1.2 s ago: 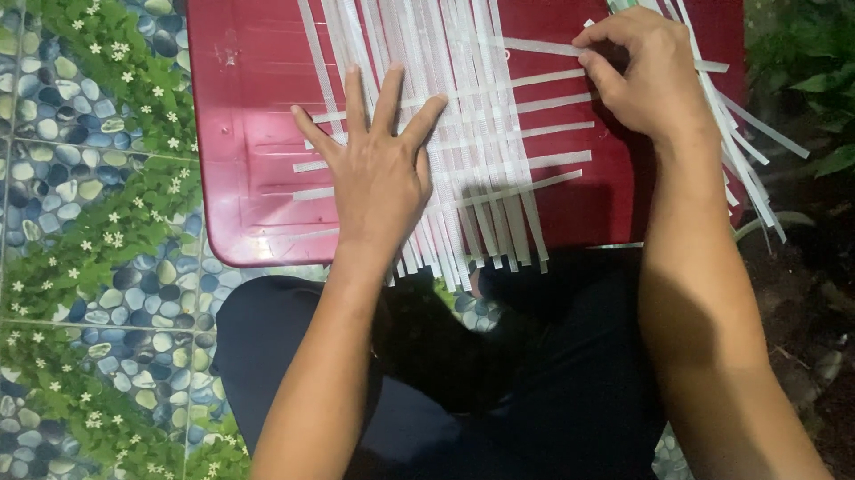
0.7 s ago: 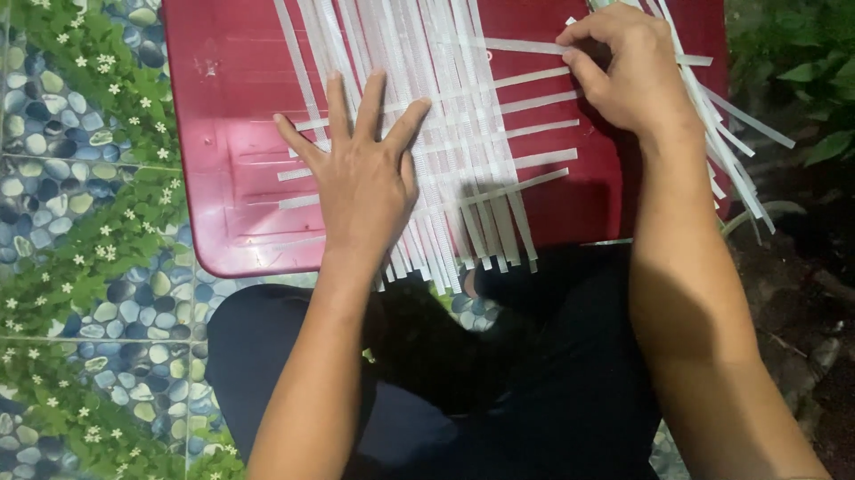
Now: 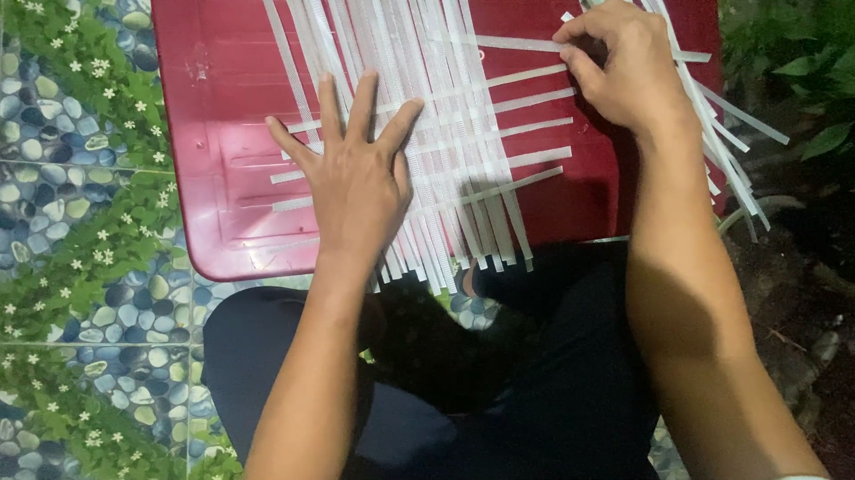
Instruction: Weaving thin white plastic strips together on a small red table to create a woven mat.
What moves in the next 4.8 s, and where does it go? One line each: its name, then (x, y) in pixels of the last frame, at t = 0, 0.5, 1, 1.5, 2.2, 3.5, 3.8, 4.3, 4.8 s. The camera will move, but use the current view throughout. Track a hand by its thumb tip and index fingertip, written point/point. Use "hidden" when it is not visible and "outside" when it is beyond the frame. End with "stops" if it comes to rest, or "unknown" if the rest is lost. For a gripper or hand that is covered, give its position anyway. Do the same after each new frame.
thin white plastic strip: (566, 48) (569, 47) (565, 50) (565, 63) (567, 61) (633, 52) (627, 65) hidden hidden
left hand: (394, 150)/(423, 103) (394, 151)/(422, 103) (395, 150)/(421, 108) (394, 149)/(421, 107) (394, 150)/(418, 105) (366, 137)/(368, 97) stops
right hand: (566, 51)/(560, 41) (570, 47)/(563, 42) (557, 63)/(553, 38) (550, 65)/(552, 56) (553, 64)/(553, 52) (616, 45)/(608, 43) (623, 49)/(609, 46) (535, 80)/(532, 58) (557, 61)/(557, 64)

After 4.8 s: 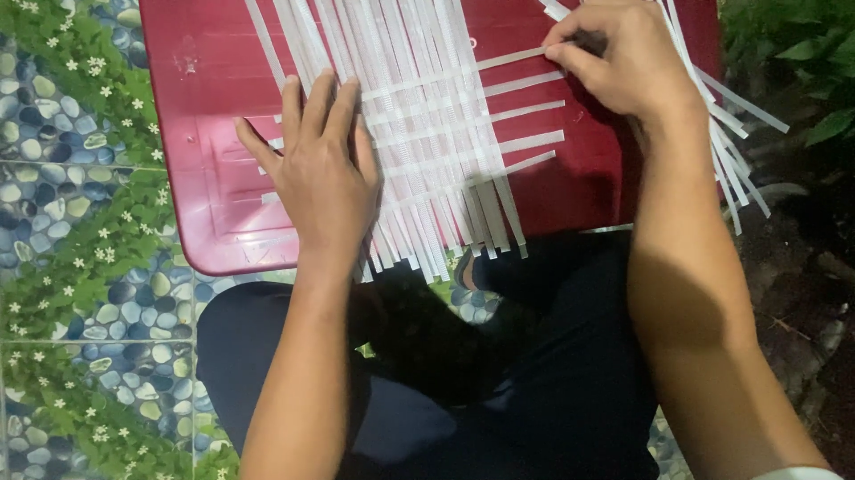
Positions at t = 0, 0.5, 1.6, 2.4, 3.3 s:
thin white plastic strip: (423, 80) (509, 45) hidden (619, 78) (585, 70)
left hand: (356, 124)/(356, 84) (356, 121)/(354, 83) (474, 106)/(458, 39) (466, 111)/(450, 58) (461, 110)/(445, 56)
right hand: (549, 45)/(549, 48) (644, 20)/(642, 18) unknown

